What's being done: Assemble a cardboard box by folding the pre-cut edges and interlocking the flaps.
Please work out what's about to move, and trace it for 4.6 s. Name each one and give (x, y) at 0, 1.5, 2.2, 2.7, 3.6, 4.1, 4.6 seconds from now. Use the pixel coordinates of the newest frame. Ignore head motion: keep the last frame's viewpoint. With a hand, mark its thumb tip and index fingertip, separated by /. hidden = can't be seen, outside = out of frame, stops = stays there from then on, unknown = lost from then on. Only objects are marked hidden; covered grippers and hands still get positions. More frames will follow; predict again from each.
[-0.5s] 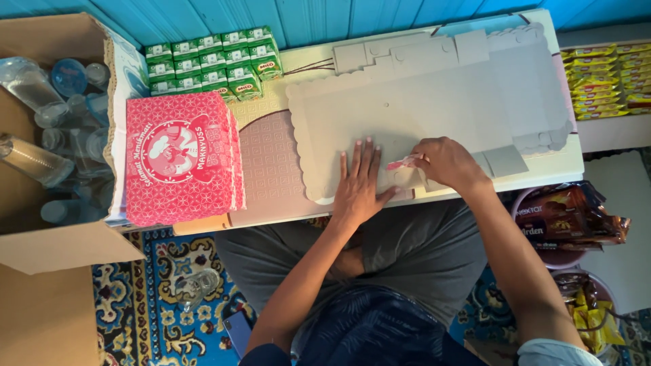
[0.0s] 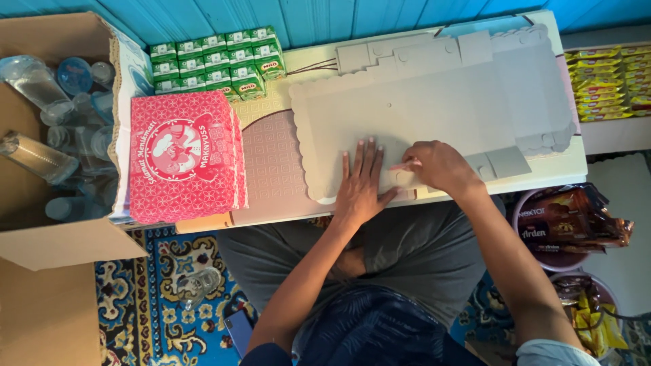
flat grey cardboard box blank with pink print: (429, 118) (431, 120) (435, 120) (442, 121) (447, 132) (447, 135) (449, 127)
left hand: (401, 190)/(382, 149) (400, 191)/(381, 150) (401, 189)/(380, 149) (408, 181)/(407, 156) (404, 171)/(404, 157) (408, 171)/(405, 157) (405, 184)/(411, 174)
right hand: (412, 171)/(408, 162) (412, 164)/(413, 161) (414, 172)/(413, 155) (450, 200)/(445, 163) (447, 161)/(457, 160) (448, 165)/(455, 157) (442, 186)/(445, 163)

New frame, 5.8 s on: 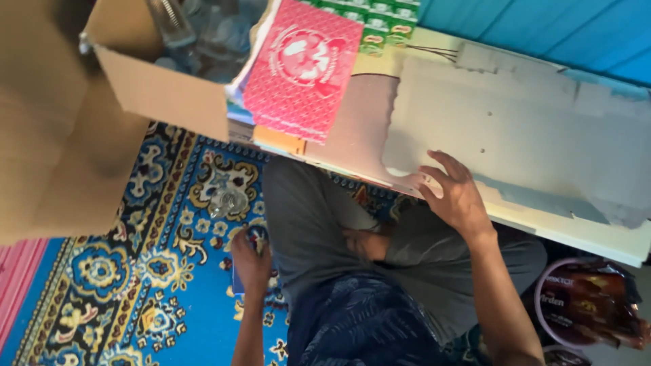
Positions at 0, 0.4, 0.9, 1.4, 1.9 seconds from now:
blue smartphone: (241, 272) (250, 254) (256, 260) (360, 290) (398, 289)
left hand: (265, 243)/(246, 228) (272, 259)/(237, 252) (265, 257)/(247, 243) (330, 297)/(390, 268) (353, 294)/(439, 289)
right hand: (417, 185)/(420, 170) (387, 196)/(386, 183) (364, 222)/(356, 214) outside/(305, 353) outside/(332, 342)

